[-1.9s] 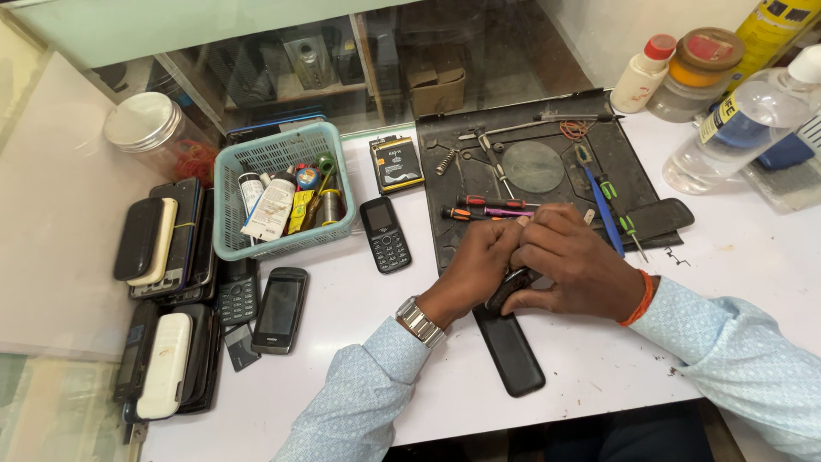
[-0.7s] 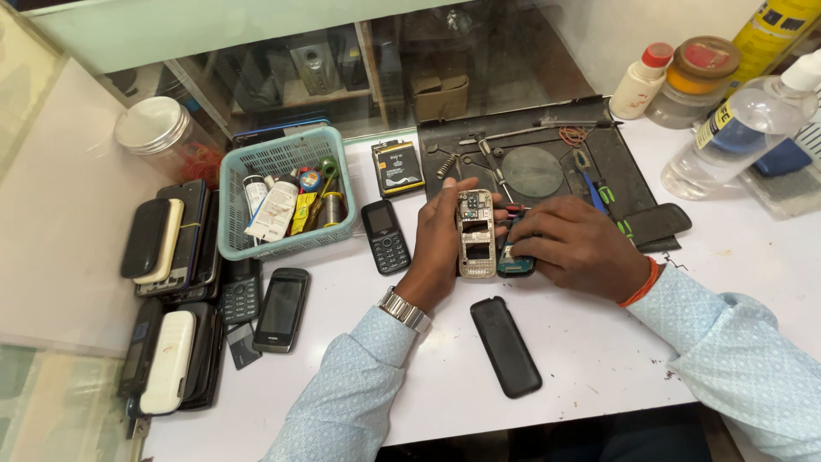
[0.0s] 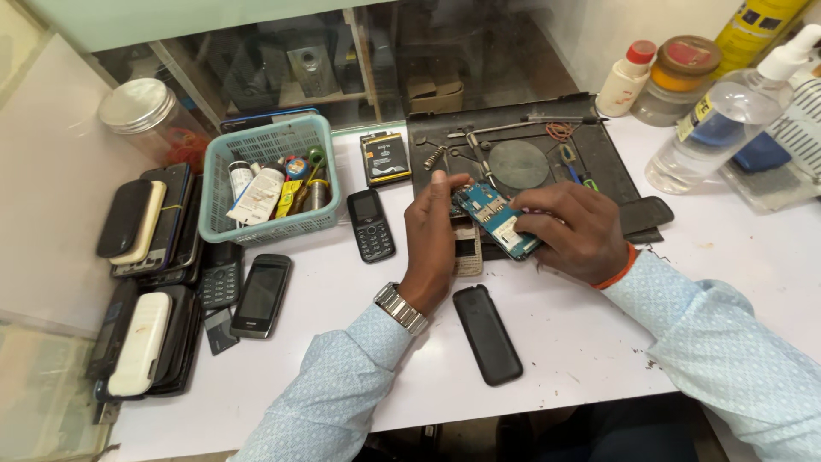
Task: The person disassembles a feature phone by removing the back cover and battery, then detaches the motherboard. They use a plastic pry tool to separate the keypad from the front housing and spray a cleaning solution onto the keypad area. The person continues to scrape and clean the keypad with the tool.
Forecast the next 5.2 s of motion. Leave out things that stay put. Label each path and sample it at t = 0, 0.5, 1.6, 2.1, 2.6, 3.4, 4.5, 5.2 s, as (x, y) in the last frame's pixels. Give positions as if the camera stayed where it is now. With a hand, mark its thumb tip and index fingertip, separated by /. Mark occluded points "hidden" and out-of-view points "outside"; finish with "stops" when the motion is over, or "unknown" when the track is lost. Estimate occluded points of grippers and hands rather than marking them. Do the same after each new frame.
blue phone motherboard: (496, 219) (499, 208) (501, 202) (506, 198) (497, 198) (516, 196) (501, 200) (501, 200)
black front housing with keypad: (495, 225) (498, 213) (498, 203) (502, 201) (494, 206) (500, 214) (497, 204) (497, 204)
left hand: (442, 177)/(474, 182) (458, 180)/(475, 192) (446, 188)/(469, 192) (468, 196)/(484, 196) (475, 197)/(484, 198) (471, 193)/(480, 197) (450, 190)/(473, 192) (446, 200)/(461, 184)
right hand: (523, 235)/(525, 223) (519, 226)/(525, 213) (491, 229)/(498, 163) (501, 220)/(507, 163) (508, 220)/(493, 174) (532, 187)/(492, 188) (496, 225)/(493, 169) (496, 227)/(492, 169)

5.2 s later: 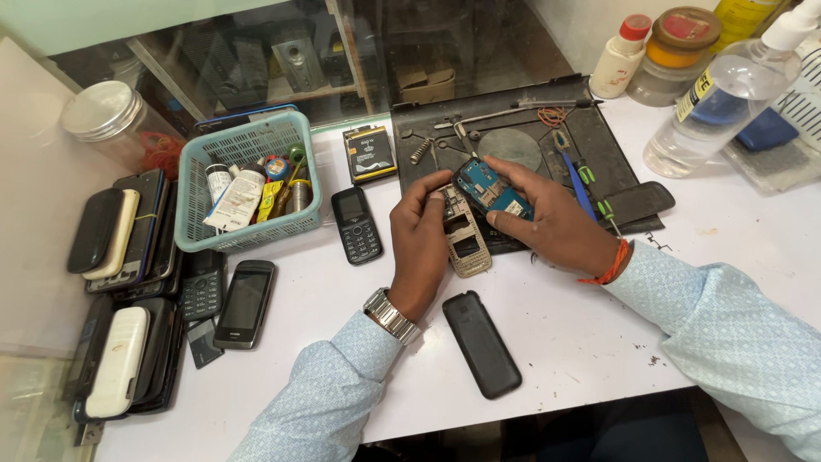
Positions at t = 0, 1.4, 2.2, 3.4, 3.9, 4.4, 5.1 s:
beige phone inner frame: (462, 231) (459, 234) (458, 234) (457, 236) (457, 235) (466, 227) (468, 213)
blue phone motherboard: (494, 191) (498, 197) (498, 197) (506, 207) (547, 169) (496, 203) (496, 190)
black front housing with keypad: (490, 195) (494, 201) (495, 202) (502, 215) (502, 208) hidden hidden
left hand: (437, 193)/(452, 176) (426, 194)/(439, 173) (423, 195)/(439, 171) (427, 199)/(437, 167) (424, 199)/(435, 169) (425, 199)/(432, 165) (421, 181)/(433, 153)
right hand: (490, 220)/(484, 159) (498, 221)/(488, 166) (502, 221)/(492, 169) (502, 209)/(502, 190) (552, 146)/(545, 150) (495, 213)/(485, 180) (491, 199)/(488, 166)

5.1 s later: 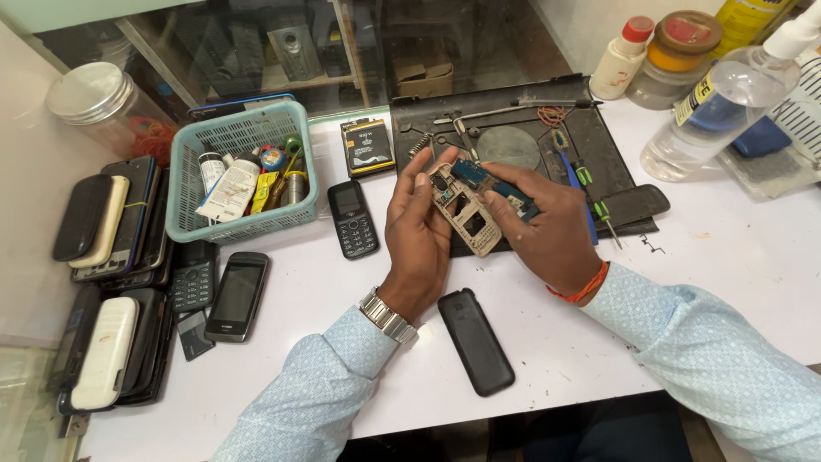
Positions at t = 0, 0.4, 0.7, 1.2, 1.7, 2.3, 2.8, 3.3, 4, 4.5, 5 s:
beige phone inner frame: (464, 210) (464, 213) (465, 214) (469, 215) (453, 205) (454, 209) (443, 205) (406, 199) (420, 234) (398, 258) (387, 261)
blue phone motherboard: (494, 189) (492, 195) (494, 192) (474, 204) (456, 196) (454, 209) (443, 204) (406, 198) (422, 233) (399, 258) (387, 260)
left hand: (419, 177)/(431, 149) (416, 180)/(454, 154) (423, 180)/(466, 160) (433, 182)/(466, 159) (419, 178)/(454, 151) (410, 174)/(458, 156) (434, 182)/(429, 152) (393, 168)/(390, 140) (410, 188)/(425, 180) (395, 188)/(395, 178) (470, 161)/(503, 154)
right hand: (488, 197)/(487, 164) (484, 204)/(477, 172) (485, 201)/(479, 166) (478, 207)/(471, 179) (457, 228)/(447, 192) (468, 231)/(461, 224) (474, 213)/(465, 211) (482, 215)/(493, 175) (480, 210)/(484, 162) (472, 212)/(473, 169) (500, 157)/(477, 190)

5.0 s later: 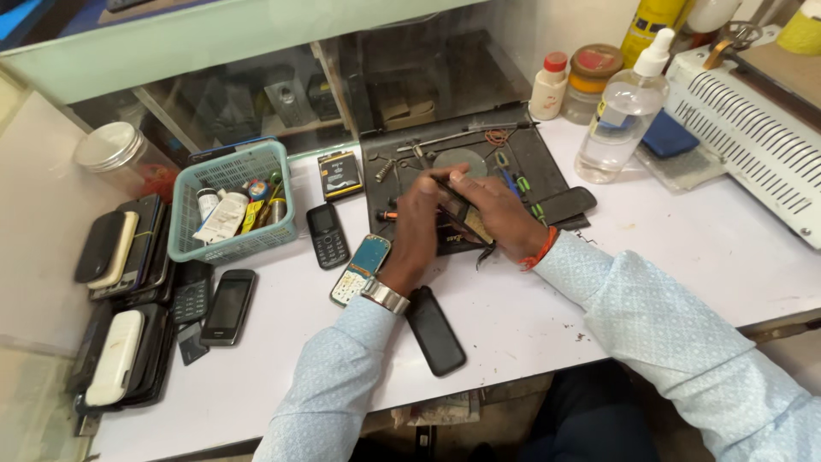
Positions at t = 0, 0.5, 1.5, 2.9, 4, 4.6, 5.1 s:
black front housing with keypad: (463, 212) (411, 208) (426, 209) (423, 206) (393, 198) (394, 198) (380, 198)
blue plastic brush tool: (509, 181) (517, 202) (444, 184) (440, 196) (424, 234) (417, 243) (421, 232)
left hand: (426, 179)/(460, 172) (366, 186)/(408, 163) (378, 175)/(443, 168) (379, 167)/(440, 164) (339, 171)/(388, 166) (339, 171)/(387, 166) (329, 177)/(376, 168)
right hand: (456, 175)/(442, 205) (508, 153)/(522, 149) (459, 185)/(461, 174) (459, 205)/(464, 203) (442, 237)/(450, 234) stops

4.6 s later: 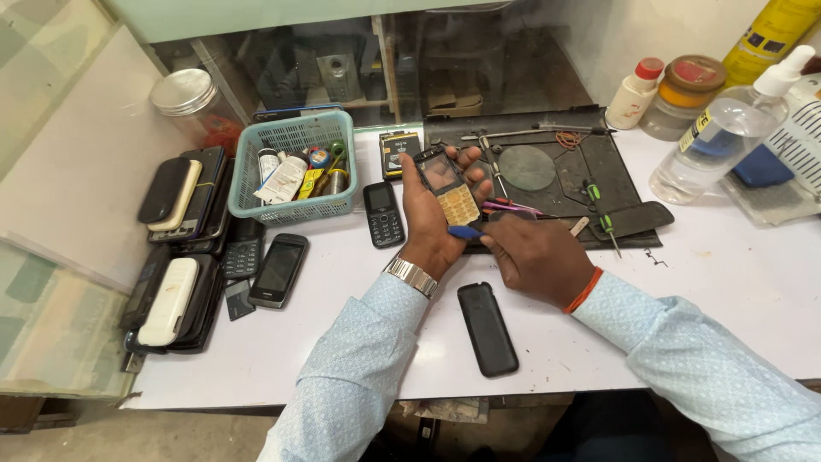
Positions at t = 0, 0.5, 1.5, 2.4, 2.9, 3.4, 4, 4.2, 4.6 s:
black front housing with keypad: (448, 189) (434, 186) (457, 196) (481, 192) (486, 195) (490, 216) stops
blue plastic brush tool: (482, 237) (483, 228) (515, 194) (488, 205) (491, 195) (497, 195) (497, 190) (491, 206) (506, 184)
left hand: (396, 152)/(446, 155) (385, 157)/(435, 155) (423, 154)/(477, 162) (431, 160)/(499, 153) (440, 162)/(506, 161) (449, 178)/(505, 185) (446, 176)/(509, 185) (446, 175)/(507, 185) (441, 175)/(502, 187)
right hand: (491, 239)/(495, 232) (486, 235)/(495, 232) (511, 194)/(512, 191) (493, 209)/(494, 195) (497, 204)/(496, 189) (501, 194)/(507, 185) (501, 199)/(504, 188) (497, 202)/(499, 192) (503, 192)/(507, 186)

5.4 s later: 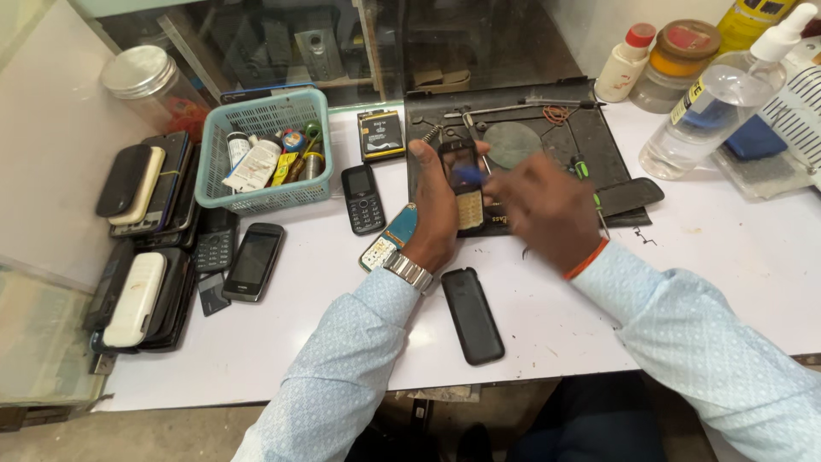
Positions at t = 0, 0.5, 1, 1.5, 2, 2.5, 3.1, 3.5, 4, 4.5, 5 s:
black front housing with keypad: (463, 187) (467, 185) (471, 188) (467, 187) (460, 185) (458, 180) (434, 164) (419, 158) (430, 161) (454, 170) (483, 195)
blue plastic brush tool: (485, 184) (495, 168) (503, 159) (497, 164) (493, 167) (497, 161) (488, 182) (479, 205) (463, 206) (472, 188) (499, 159)
left hand: (419, 146)/(487, 153) (420, 142)/(490, 149) (422, 148)/(495, 159) (414, 147)/(488, 155) (408, 144)/(471, 147) (406, 136)/(482, 144) (388, 130)/(449, 133) (373, 127)/(430, 123) (384, 133)/(437, 127) (418, 138)/(470, 142) (448, 158)/(500, 162)
right hand: (492, 187)/(497, 175) (498, 185)/(497, 179) (492, 174)/(502, 173) (488, 179)/(496, 177) (486, 179)/(494, 175) (499, 164)/(507, 162) (483, 184)/(493, 179) (474, 209)/(483, 201) (465, 212)/(474, 205) (471, 191)/(479, 184) (493, 162)/(505, 159)

